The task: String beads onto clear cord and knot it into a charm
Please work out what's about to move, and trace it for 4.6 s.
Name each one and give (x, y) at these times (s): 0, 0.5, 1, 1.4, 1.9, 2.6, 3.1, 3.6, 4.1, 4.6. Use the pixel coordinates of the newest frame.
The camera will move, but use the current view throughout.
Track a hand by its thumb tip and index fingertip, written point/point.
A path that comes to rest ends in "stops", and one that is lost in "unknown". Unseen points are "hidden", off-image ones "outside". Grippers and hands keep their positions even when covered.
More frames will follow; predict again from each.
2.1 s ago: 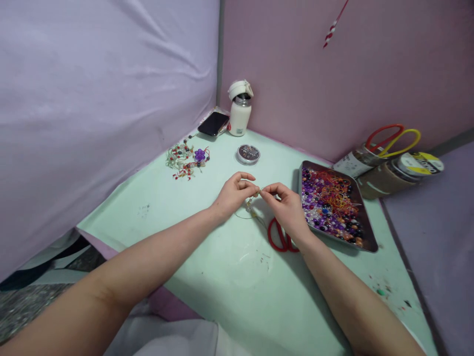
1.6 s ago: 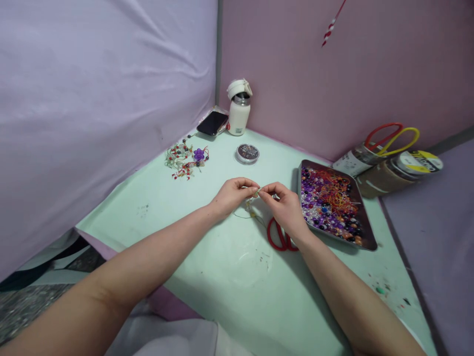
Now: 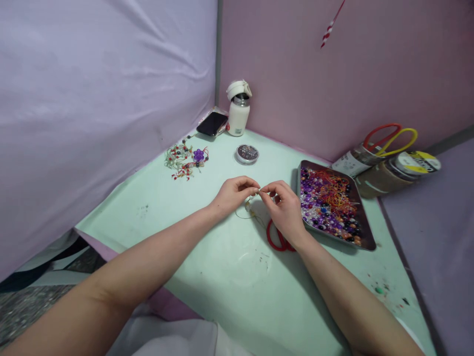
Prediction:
thin cord strung with yellow and clear beads: (249, 208) (250, 208) (250, 208) (250, 208) (253, 211) (260, 208) (257, 212) (257, 211) stops
left hand: (260, 190)/(259, 189) (256, 191)/(257, 194) (257, 189)/(257, 191) (253, 186)/(255, 187) (254, 186)/(255, 187) (254, 185)/(254, 186) (255, 186)/(255, 186) (251, 183)/(251, 184) (247, 181)/(249, 178) (243, 205)/(242, 209)
right hand: (262, 191)/(262, 195) (262, 192)/(261, 195) (254, 195)/(257, 188) (256, 193)/(257, 195) (259, 193)/(258, 195) (259, 189)/(259, 192) (260, 189)/(260, 192) (264, 185)/(259, 187) (270, 185)/(275, 171) (265, 198)/(262, 199)

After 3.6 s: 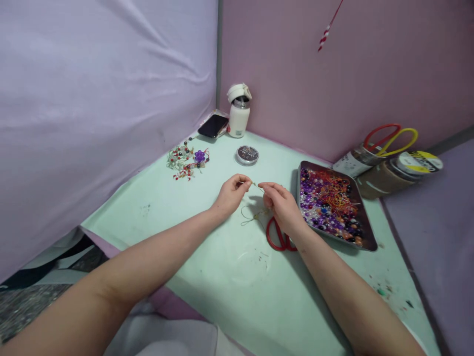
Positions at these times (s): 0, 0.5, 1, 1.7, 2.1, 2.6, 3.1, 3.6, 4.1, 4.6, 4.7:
thin cord strung with yellow and clear beads: (256, 211) (258, 209) (257, 208) (256, 198) (259, 196) (258, 203) (239, 198) (236, 194) (238, 195) (238, 190) (239, 190)
left hand: (251, 183)/(251, 184) (247, 181)/(249, 178) (243, 205)/(242, 208) (250, 186)/(249, 186) (256, 192)/(249, 191) (246, 212)/(242, 213) (222, 184)/(223, 185) (276, 215)/(278, 212) (267, 215)/(268, 218) (268, 209)/(268, 213) (269, 210)/(269, 214)
right hand: (263, 185)/(258, 187) (269, 185)/(275, 171) (265, 198)/(262, 199) (262, 205)/(262, 208) (280, 191)/(278, 194) (297, 200)/(289, 195) (295, 214)/(286, 209) (274, 220)/(267, 209) (277, 219)/(275, 210) stops

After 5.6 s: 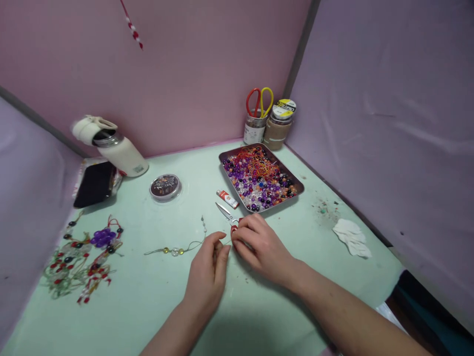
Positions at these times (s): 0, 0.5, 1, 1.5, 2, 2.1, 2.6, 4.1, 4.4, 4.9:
thin cord strung with yellow and clear beads: (183, 250) (180, 252) (178, 254) (182, 246) (180, 250) (182, 249) (185, 249) (182, 252) (174, 256) (179, 254)
tiny bead: hidden hidden hidden hidden hidden hidden hidden (230, 183) (224, 225) (222, 231)
left hand: (225, 245)/(226, 238) (223, 245)/(228, 246) (220, 243)/(224, 246) (221, 244)/(227, 248) (220, 244)/(225, 246) (221, 247)/(227, 248) (230, 254)/(237, 253) (234, 256)/(239, 257) (218, 243)/(222, 245) (225, 248)/(229, 251)
right hand: (235, 240)/(231, 244) (235, 240)/(232, 245) (251, 178)/(248, 184) (244, 182)/(244, 189) (250, 177)/(248, 183) (249, 179)/(247, 186) (252, 181)/(246, 187) (234, 184)/(228, 186) (227, 224)/(225, 222) (225, 230)/(223, 229)

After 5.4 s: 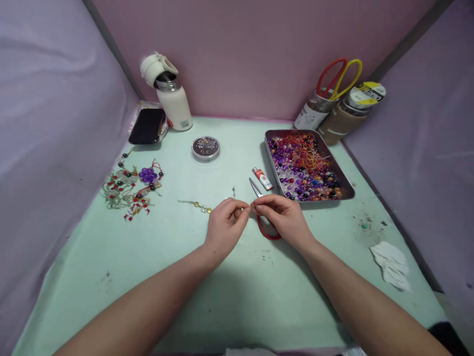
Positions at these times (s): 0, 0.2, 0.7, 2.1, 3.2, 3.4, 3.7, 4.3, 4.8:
left hand: (247, 208)/(250, 212) (248, 209)/(251, 213) (248, 209)/(250, 213) (248, 210)/(251, 212) (251, 217)/(254, 206) (257, 226)/(262, 210) (253, 215)/(254, 210) (250, 210)/(250, 215) (248, 212)/(246, 214)
right hand: (257, 206)/(255, 204) (257, 207)/(255, 206) (256, 208)/(255, 205) (255, 209)/(254, 209) (267, 209)/(265, 211) (263, 215)/(260, 217) (264, 213)/(261, 215) (295, 178)/(292, 178) (284, 162)/(278, 166)

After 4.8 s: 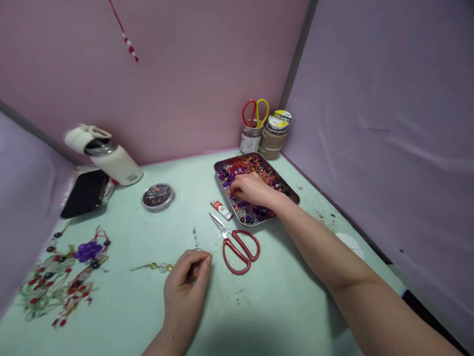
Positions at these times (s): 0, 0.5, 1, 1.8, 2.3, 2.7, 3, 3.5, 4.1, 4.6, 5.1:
thin cord strung with yellow and clear beads: (169, 268) (169, 267) (169, 268) (169, 268) (169, 267) (165, 271) (162, 277) (159, 278) (160, 277) stops
tiny bead: hidden hidden hidden hidden hidden (235, 193) (215, 248) (214, 256) stops
right hand: (237, 191)/(233, 195) (237, 196)/(236, 203) (239, 196)/(238, 199) (240, 193)/(238, 198) (237, 196)/(236, 201) (239, 199)/(234, 201) (218, 250)/(218, 246) (215, 255)/(217, 249) stops

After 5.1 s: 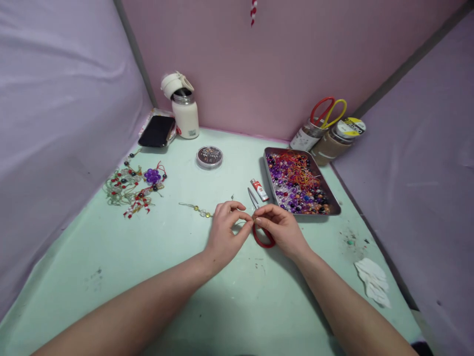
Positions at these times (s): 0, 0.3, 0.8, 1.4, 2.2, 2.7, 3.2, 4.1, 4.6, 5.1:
thin cord strung with yellow and clear beads: (207, 214) (207, 214) (207, 214) (207, 214) (207, 214) (206, 214) (204, 213) (204, 212) (209, 213) (221, 210)
right hand: (255, 219)/(257, 215) (255, 219)/(256, 216) (254, 220)/(256, 218) (255, 220)/(256, 218) (257, 218)/(254, 219) (256, 218)/(255, 226) (271, 215)/(270, 222) (272, 212)/(274, 194) (262, 218)/(254, 217) (266, 216)/(260, 214)

